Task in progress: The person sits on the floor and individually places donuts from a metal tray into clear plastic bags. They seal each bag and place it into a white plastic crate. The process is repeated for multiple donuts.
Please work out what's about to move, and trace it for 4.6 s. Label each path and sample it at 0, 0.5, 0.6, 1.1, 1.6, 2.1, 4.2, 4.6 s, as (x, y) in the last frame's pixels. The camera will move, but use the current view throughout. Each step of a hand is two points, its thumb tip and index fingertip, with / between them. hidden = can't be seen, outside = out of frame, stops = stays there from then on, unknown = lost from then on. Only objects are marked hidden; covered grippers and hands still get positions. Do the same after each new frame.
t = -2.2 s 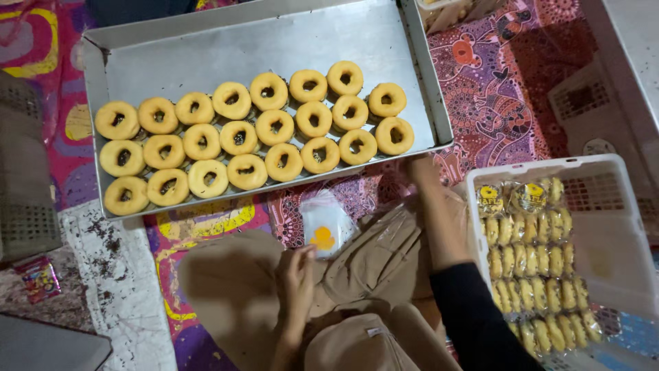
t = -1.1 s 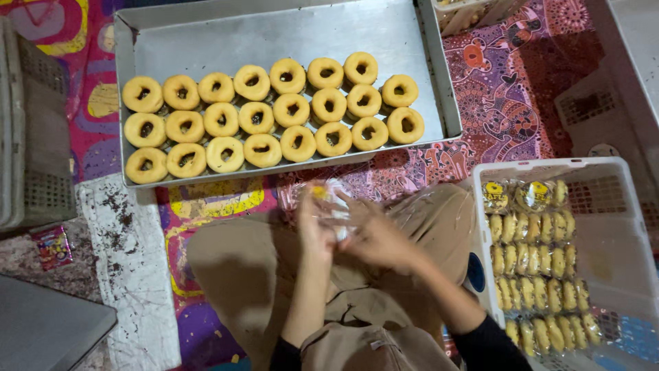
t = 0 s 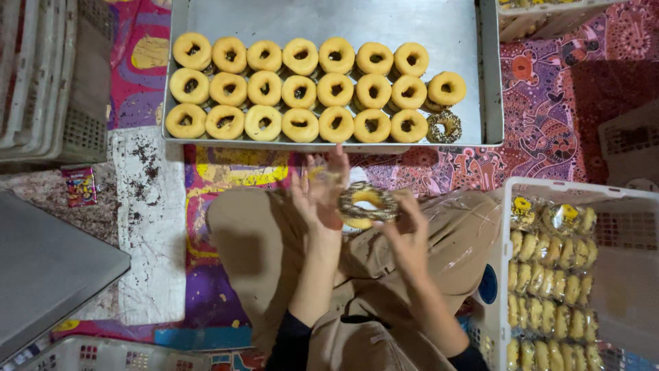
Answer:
chocolate sprinkle donut: (368, 206) (312, 166) (306, 168) (370, 248) (334, 217) (269, 201) (370, 237) (320, 217)
clear plastic bag with yellow logo: (319, 177) (305, 165) (299, 164) (371, 254) (337, 220) (271, 201) (364, 239) (321, 218)
left hand: (291, 169)/(311, 154) (315, 176)/(322, 139) (317, 183)/(331, 151) (354, 228)/(345, 221) (328, 241)/(333, 227) (253, 206)/(249, 206) unknown
right hand: (377, 222)/(386, 195) (343, 200)/(348, 170) (351, 194)/(344, 173) (385, 207)/(384, 191) (373, 188)/(368, 175) (292, 197)/(295, 202) (371, 239)/(372, 222) (337, 209)/(339, 197)

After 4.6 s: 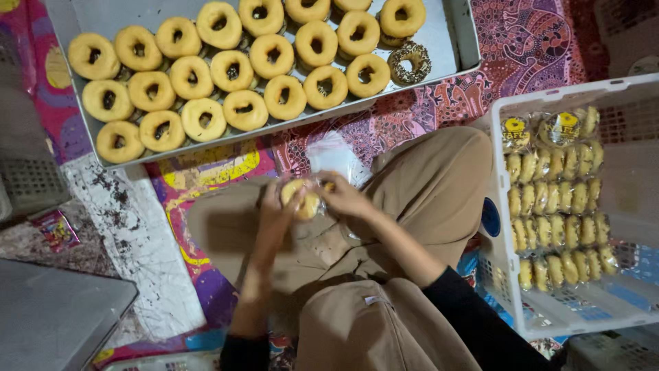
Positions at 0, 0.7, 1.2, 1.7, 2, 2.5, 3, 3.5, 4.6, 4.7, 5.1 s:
chocolate sprinkle donut: (300, 199) (281, 156) stops
chocolate sprinkle donut: (368, 75) (368, 75) (368, 75) (362, 82) (335, 186) (318, 181) (334, 243) (323, 239) (274, 231) (259, 211) (265, 202)
clear plastic bag with yellow logo: (302, 199) (281, 158) stops
clear plastic bag with yellow logo: (333, 165) (331, 162) (297, 167) (290, 166) (305, 169) (315, 180) (333, 245) (321, 241) (275, 227) (259, 211) (266, 205)
left hand: (292, 193)/(286, 182) (335, 162)/(329, 155) (277, 156)/(288, 150) (264, 160)/(279, 149) (278, 168)/(283, 146) (310, 180)/(279, 159) (314, 202)/(319, 184) (325, 252)/(316, 252) (240, 195)/(245, 201) (229, 194)/(231, 198) (253, 204)/(252, 209)
right hand: (317, 184)/(316, 170) (344, 179)/(342, 173) (365, 132)/(372, 111) (358, 118)/(375, 68) (341, 203)/(347, 169) (331, 191)/(334, 182) (350, 217)/(331, 196) (342, 258)/(338, 264) (322, 210)/(316, 184) (280, 202)/(281, 193) (321, 180)/(331, 183)

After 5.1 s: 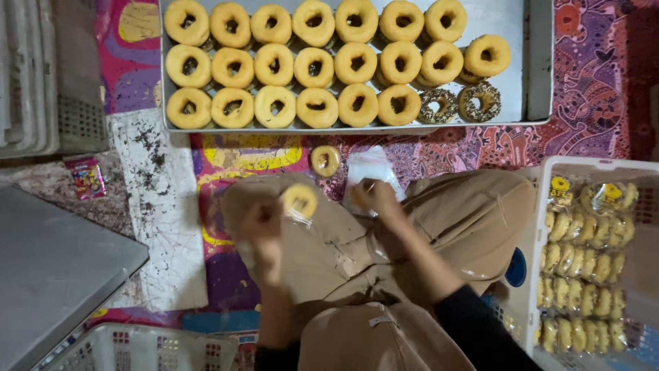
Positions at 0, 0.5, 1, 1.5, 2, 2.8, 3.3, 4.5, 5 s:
chocolate sprinkle donut: (299, 201) (332, 159) (333, 164) (333, 164) (333, 164) (333, 164) (333, 164) hidden hidden
chocolate sprinkle donut: (398, 105) (398, 105) (398, 105) (407, 130) (326, 177) (328, 206) (330, 226) (331, 158) (331, 158)
clear plastic bag with yellow logo: (299, 204) (331, 162) (333, 165) (333, 165) (333, 165) (333, 165) (333, 165) hidden hidden
clear plastic bag with yellow logo: (371, 177) (369, 181) (344, 192) (320, 170) (324, 185) (392, 272) (332, 227) (331, 160) (331, 160)
clear plastic bag with yellow logo: hidden hidden hidden (371, 197) (371, 197) (371, 197) (371, 197) (366, 179) (268, 179)
left hand: (284, 200)/(282, 204) (353, 167)/(339, 153) (323, 166)/(331, 160) (292, 168)/(316, 154) (323, 180)/(316, 151) (386, 254)/(386, 248) (314, 191)/(314, 192) (402, 192)/(396, 176) (262, 175)/(258, 166)
right hand: (350, 192)/(359, 198) (371, 193)/(367, 191) (364, 201)/(365, 184) (396, 152)/(416, 113) (357, 207)/(355, 175) (398, 252)/(394, 245) (356, 225)/(353, 200) (388, 209)/(384, 191) (343, 113)/(363, 97)

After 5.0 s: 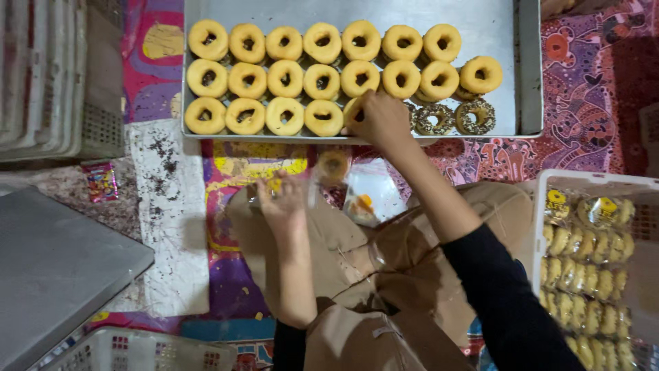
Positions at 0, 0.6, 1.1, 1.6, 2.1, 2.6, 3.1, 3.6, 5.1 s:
chocolate sprinkle donut: (333, 165) (333, 165) (333, 165) (333, 165) (333, 165) (333, 165) (333, 165) (333, 165) (563, 268)
chocolate sprinkle donut: (356, 114) (341, 201) (331, 203) (292, 207) (399, 275) (377, 229) (303, 194) (359, 221) (550, 270)
clear plastic bag with yellow logo: (332, 167) (332, 167) (332, 167) (332, 167) (332, 167) (332, 167) (332, 167) (332, 167) (568, 268)
clear plastic bag with yellow logo: (274, 189) (319, 181) (300, 192) (287, 206) (396, 266) (377, 230) (305, 195) (349, 222) (544, 267)
left hand: (269, 184)/(265, 177) (294, 179)/(318, 156) (294, 202)/(298, 156) (322, 218)/(306, 169) (382, 230)/(375, 223) (379, 253)/(382, 249) (288, 201)/(283, 203) (321, 203)/(316, 199) (456, 218)/(453, 187)
right hand: (346, 126)/(365, 112) (353, 219)/(366, 190) (350, 222)/(357, 192) (357, 223)/(351, 203) (407, 227)/(401, 212) (418, 218)/(424, 206) (327, 196)/(324, 199) (354, 226)/(353, 213) (581, 270)/(578, 263)

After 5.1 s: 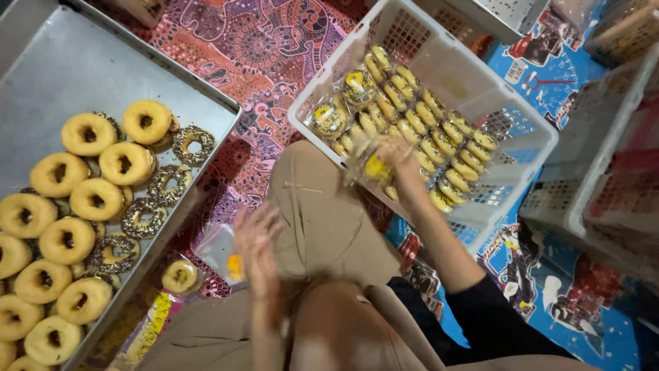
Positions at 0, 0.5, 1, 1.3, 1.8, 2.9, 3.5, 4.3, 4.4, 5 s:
chocolate sprinkle donut: hidden (193, 287) (197, 281) (200, 277) (299, 264) hidden hidden hidden hidden hidden
chocolate sprinkle donut: (180, 276) (182, 276) (187, 273) (184, 269) (268, 239) (386, 142) (366, 144) stops
chocolate sprinkle donut: (371, 167) (376, 59) hidden hidden hidden hidden hidden hidden hidden hidden
chocolate sprinkle donut: (377, 165) (377, 56) (385, 59) stops
clear plastic bag with yellow logo: hidden (193, 288) (197, 282) (200, 278) (301, 269) hidden hidden hidden hidden hidden
clear plastic bag with yellow logo: (180, 277) (182, 277) (188, 275) (185, 270) (268, 242) (386, 142) (366, 144) stops
clear plastic bag with yellow logo: (369, 168) (376, 59) hidden hidden hidden hidden hidden hidden hidden hidden
clear plastic bag with yellow logo: (375, 165) (377, 55) (384, 58) stops
left hand: (266, 239)/(246, 211) (208, 296)/(168, 279) (204, 280)/(177, 275) (224, 278)/(192, 265) (287, 270)/(298, 239) (282, 261)/(270, 226) (278, 249)/(253, 244) (358, 277)/(352, 270) (338, 258)/(334, 253) (334, 203)/(332, 195)
right hand: (383, 151)/(383, 141) (384, 45)/(386, 57) (417, 53)/(420, 43) (287, 246)/(273, 214) (283, 240)/(263, 201) (371, 165)/(389, 128) (321, 165)/(315, 142) (345, 170)/(339, 156) (349, 168)/(343, 153) (362, 163)/(358, 153)

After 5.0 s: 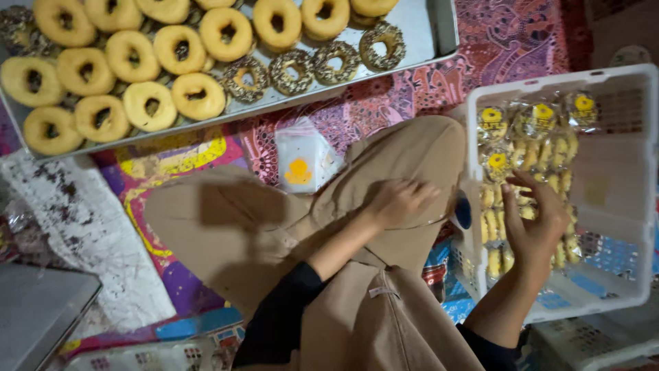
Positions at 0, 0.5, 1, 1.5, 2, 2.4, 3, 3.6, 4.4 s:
clear plastic bag with yellow logo: (300, 163) (300, 163) (300, 163) (300, 163) (300, 163) (300, 163) (300, 163) (300, 163) (302, 149)
left hand: (424, 186)/(429, 178) (319, 254)/(341, 234) (187, 267)/(186, 255) (282, 190)/(289, 172) (333, 145)/(338, 142) (365, 135)/(374, 115) (232, 196)/(232, 185) (80, 253)/(60, 245) (305, 154)/(272, 142)
right hand: (507, 181)/(515, 171) (487, 189)/(491, 178) (483, 191)/(485, 184) (432, 194)/(434, 182) (464, 192)/(466, 181) (461, 183)/(463, 172) (442, 189)/(443, 179) (283, 184)/(303, 136) (314, 165)/(336, 130)

